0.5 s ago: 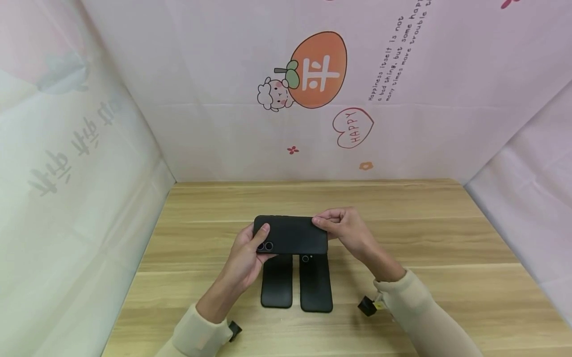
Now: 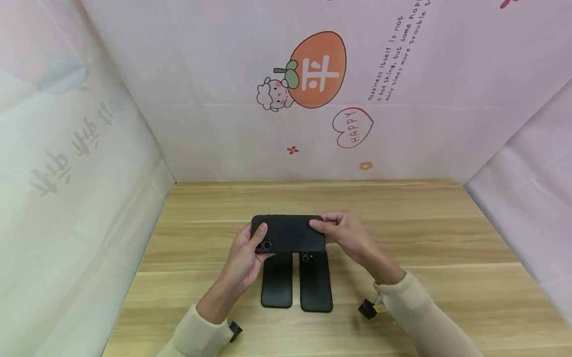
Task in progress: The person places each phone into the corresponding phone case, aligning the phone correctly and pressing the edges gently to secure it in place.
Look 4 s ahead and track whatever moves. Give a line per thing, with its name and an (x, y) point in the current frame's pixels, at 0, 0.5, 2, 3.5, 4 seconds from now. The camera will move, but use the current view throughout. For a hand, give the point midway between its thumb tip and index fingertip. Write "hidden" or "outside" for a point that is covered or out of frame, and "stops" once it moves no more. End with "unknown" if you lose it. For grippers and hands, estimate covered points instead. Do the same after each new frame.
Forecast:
phone in black case: (288, 234) (279, 228) (279, 234) (256, 254) (244, 263)
left hand: (274, 221) (266, 217) (268, 218) (252, 246) (242, 256)
right hand: (316, 227) (310, 241) (312, 233) (271, 256) (262, 259)

